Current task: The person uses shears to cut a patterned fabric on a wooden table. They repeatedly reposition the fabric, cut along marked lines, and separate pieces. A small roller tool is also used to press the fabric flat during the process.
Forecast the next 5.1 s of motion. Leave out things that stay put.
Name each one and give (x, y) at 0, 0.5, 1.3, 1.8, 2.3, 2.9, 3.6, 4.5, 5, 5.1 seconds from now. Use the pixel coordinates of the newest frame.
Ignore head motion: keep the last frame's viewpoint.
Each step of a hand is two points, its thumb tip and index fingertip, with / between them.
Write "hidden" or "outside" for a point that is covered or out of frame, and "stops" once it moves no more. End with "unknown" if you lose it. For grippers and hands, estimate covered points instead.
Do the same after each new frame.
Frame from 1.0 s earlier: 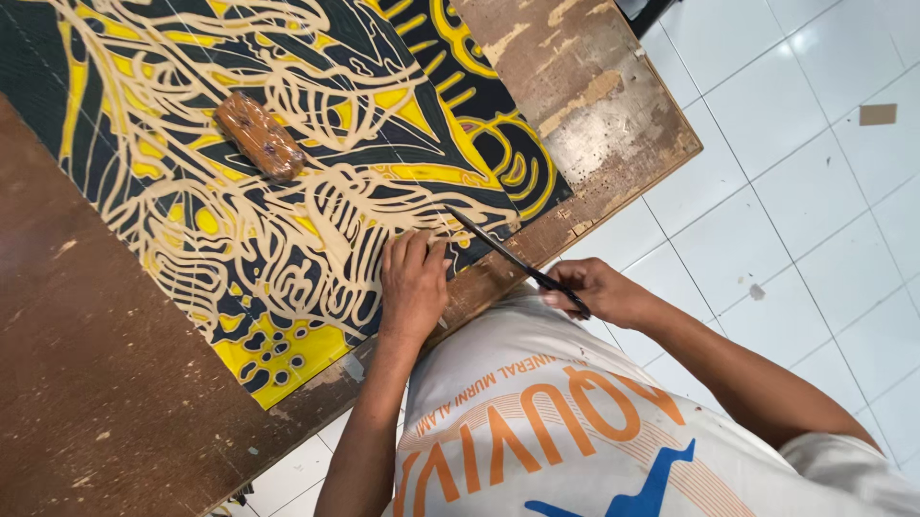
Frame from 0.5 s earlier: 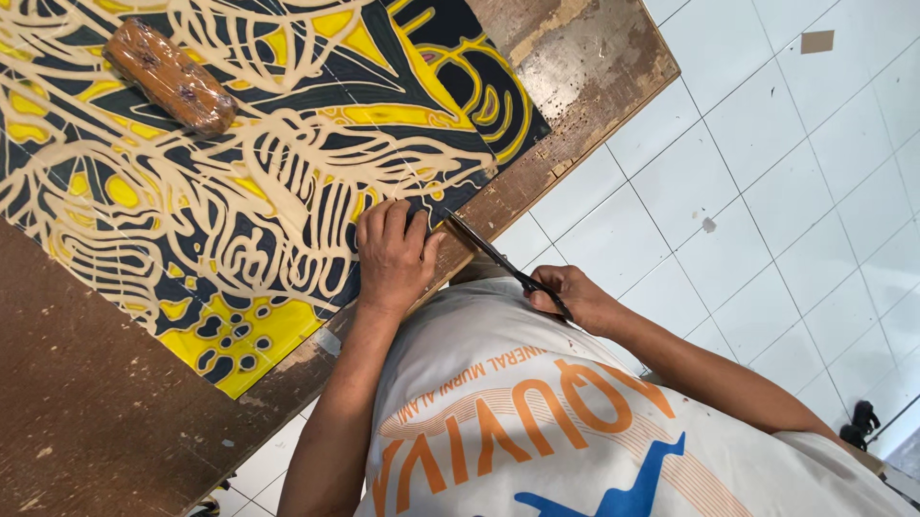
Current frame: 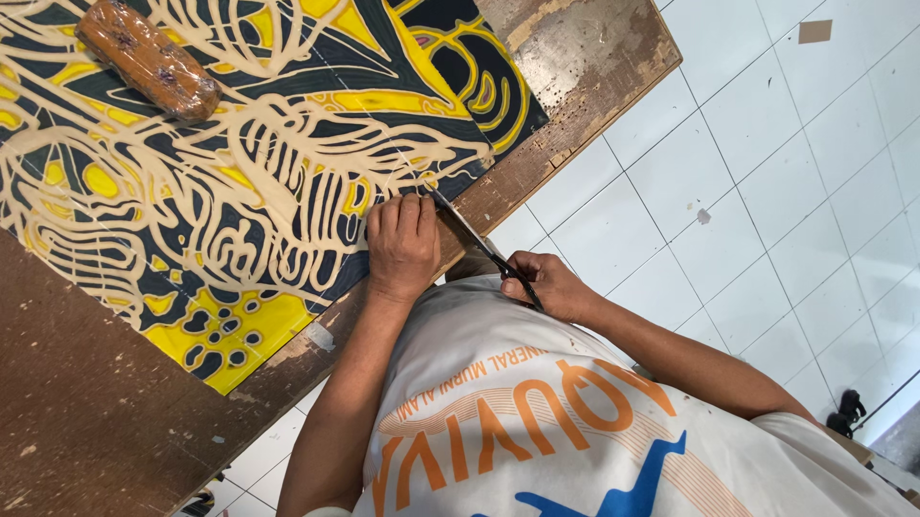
black fabric shears: (492, 254) (493, 259) (463, 229) (454, 208) (437, 181) (414, 149) (359, 79) outside outside outside
left hand: (429, 216)/(426, 198) (429, 215)/(429, 198) (429, 217)/(429, 200) (434, 221)/(432, 194) (457, 225)/(437, 192) (466, 223)/(442, 196) (464, 215)/(442, 179) stops
right hand: (503, 286)/(509, 290) (499, 289)/(516, 298) (470, 256)/(487, 270) (462, 232)/(485, 252) (446, 207)/(461, 227) (418, 171)/(440, 196) (361, 97)/(381, 127) (292, 12)/(320, 60) outside/(293, 23) outside/(287, 10)

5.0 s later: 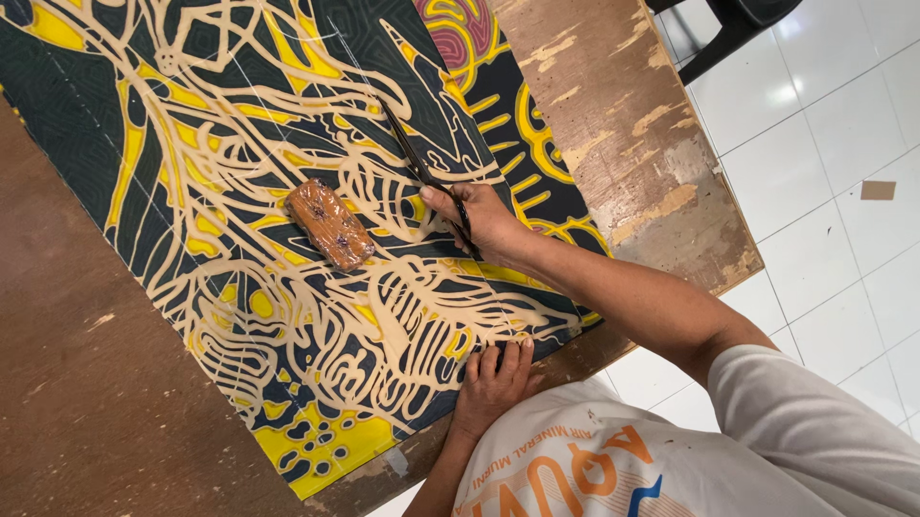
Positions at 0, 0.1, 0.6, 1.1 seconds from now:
black fabric shears: (427, 177) (422, 166) (406, 125) (389, 99)
right hand: (421, 190)/(433, 215) (420, 179)/(431, 206) (401, 137)/(421, 168) (385, 109)/(408, 142)

